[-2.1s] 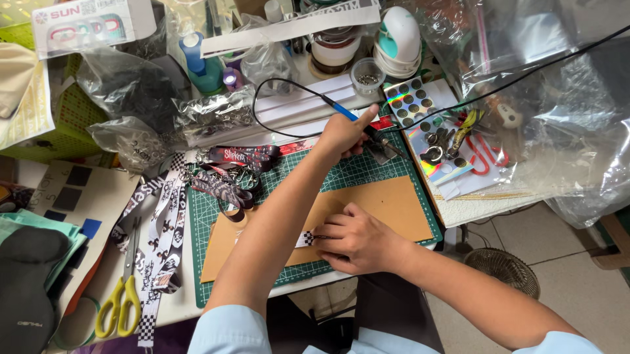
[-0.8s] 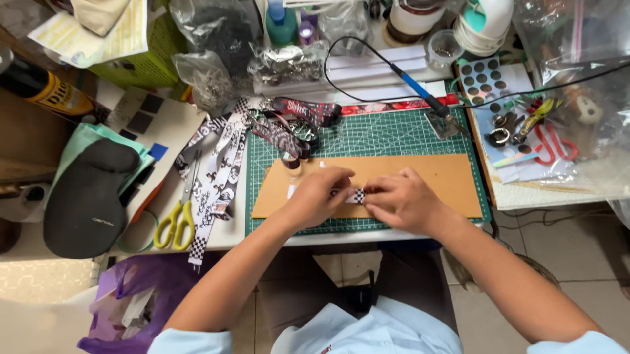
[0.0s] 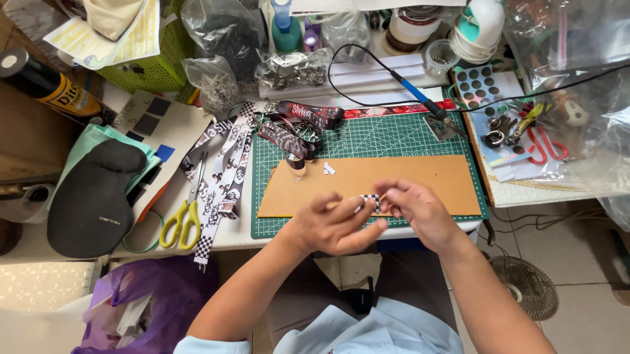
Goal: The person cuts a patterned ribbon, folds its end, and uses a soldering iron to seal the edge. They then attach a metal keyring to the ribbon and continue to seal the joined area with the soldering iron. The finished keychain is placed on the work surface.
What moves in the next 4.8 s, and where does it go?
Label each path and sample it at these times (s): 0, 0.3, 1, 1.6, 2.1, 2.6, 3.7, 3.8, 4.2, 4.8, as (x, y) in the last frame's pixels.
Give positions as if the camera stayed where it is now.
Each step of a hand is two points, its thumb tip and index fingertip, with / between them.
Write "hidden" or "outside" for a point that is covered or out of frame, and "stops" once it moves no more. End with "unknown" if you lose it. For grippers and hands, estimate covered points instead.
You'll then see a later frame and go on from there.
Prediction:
blue soldering iron: (423, 99) (423, 99) (423, 99) (423, 99) (423, 99) (423, 99) (398, 157) (401, 183) (401, 201) (410, 204)
white checkered ribbon keychain with metal clasp: (364, 204) (356, 208) (374, 208) (408, 202) (412, 206) (412, 213) (443, 208) (446, 206) (449, 206) (455, 207)
left hand: (370, 220)/(380, 218) (368, 228)/(370, 238) (385, 221)/(400, 170) (403, 200)/(390, 183) (414, 200)/(404, 167) (410, 180)/(410, 167) (392, 163)/(393, 151) (395, 189)/(395, 175) (396, 210)/(400, 194) (406, 214)/(410, 196)
right hand: (394, 194)/(381, 189) (394, 217)/(385, 208) (398, 225)/(394, 217) (424, 209)/(415, 201) (424, 204)/(419, 197) (430, 199)/(424, 195) (469, 201)/(468, 198) (470, 199)/(469, 195) (472, 196)/(473, 194) (474, 200)/(477, 198)

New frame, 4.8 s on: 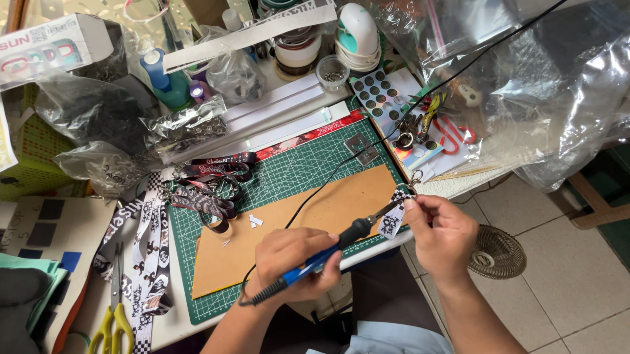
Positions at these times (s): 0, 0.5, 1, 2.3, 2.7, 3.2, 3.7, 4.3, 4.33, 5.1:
blue soldering iron: (330, 251) (344, 261) (287, 205) (184, 2) (266, 124) (326, 225) (320, 224) (313, 219) (302, 211) (334, 124)
white checkered ribbon keychain with metal clasp: (394, 214) (393, 215) (387, 224) (374, 210) (391, 198) (407, 193) (404, 198) (401, 198) (402, 198) (439, 228)
left hand: (337, 252)/(333, 237) (349, 263)/(346, 250) (316, 227)/(311, 204) outside (269, 127)/(262, 115) (337, 223)/(328, 214) (336, 226)/(326, 217) (315, 218)/(307, 212) (302, 207)/(295, 202) (332, 108)/(323, 128)
right hand: (408, 203)/(411, 199) (403, 206)/(409, 202) (404, 209)/(401, 201) (387, 192)/(383, 188) (406, 191)/(404, 186) (428, 185)/(429, 179) (425, 187)/(427, 182) (421, 186)/(422, 181) (422, 185)/(423, 179) (462, 221)/(460, 213)

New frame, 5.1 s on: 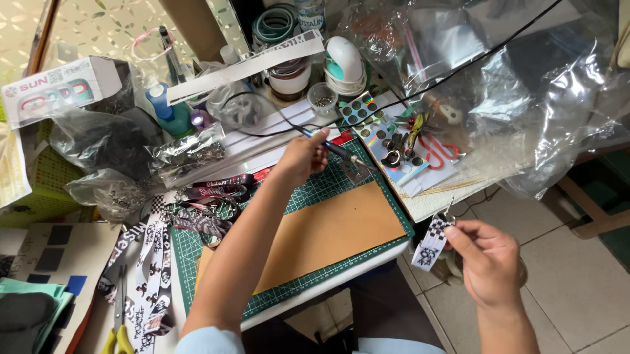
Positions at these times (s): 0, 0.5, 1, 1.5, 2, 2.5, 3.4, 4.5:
white checkered ribbon keychain with metal clasp: (433, 241) (398, 245) (356, 244) (331, 242) (323, 276) (341, 257) (382, 233) (391, 236)
left hand: (325, 129)/(318, 149) (366, 197)/(370, 198) (351, 232)/(348, 231) (294, 235)/(297, 231) (316, 243)/(322, 230) (333, 249)/(339, 240) (376, 232)/(380, 231) (333, 141)/(327, 160)
right hand: (455, 234)/(452, 225) (412, 233)/(408, 228) (364, 230)/(361, 224) (337, 230)/(335, 227) (333, 256)/(325, 242) (356, 243)/(350, 243) (392, 229)/(386, 224) (417, 225)/(416, 217)

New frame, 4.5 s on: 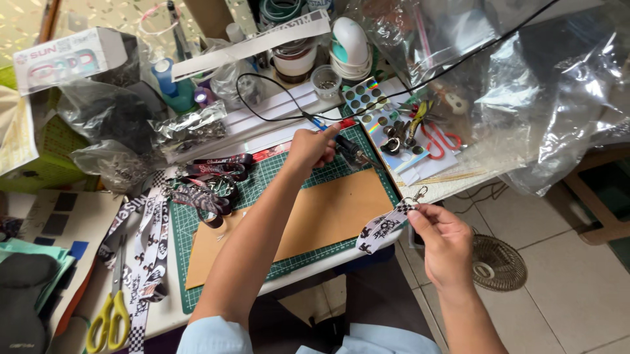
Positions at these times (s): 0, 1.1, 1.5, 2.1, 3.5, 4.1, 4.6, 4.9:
blue soldering iron: (333, 136) (338, 219) (343, 220) (346, 228) (334, 132) (334, 132) (335, 129) (324, 139)
white checkered ribbon keychain with metal clasp: (387, 225) (406, 214) (407, 215) (405, 214) (395, 221) (365, 239) (365, 241) (400, 219)
left hand: (336, 127)/(330, 147) (343, 227)/(342, 214) (348, 229)/(348, 215) (354, 236)/(353, 221) (352, 147)/(338, 164) (353, 206)/(356, 211) (343, 120)/(335, 138) (327, 135)/(326, 138)
right hand: (414, 215)/(414, 207) (430, 208)/(433, 201) (430, 211)/(433, 204) (423, 211)/(426, 205) (416, 219)/(417, 211) (389, 228)/(386, 221) (385, 232)/(382, 225) (425, 206)/(427, 203)

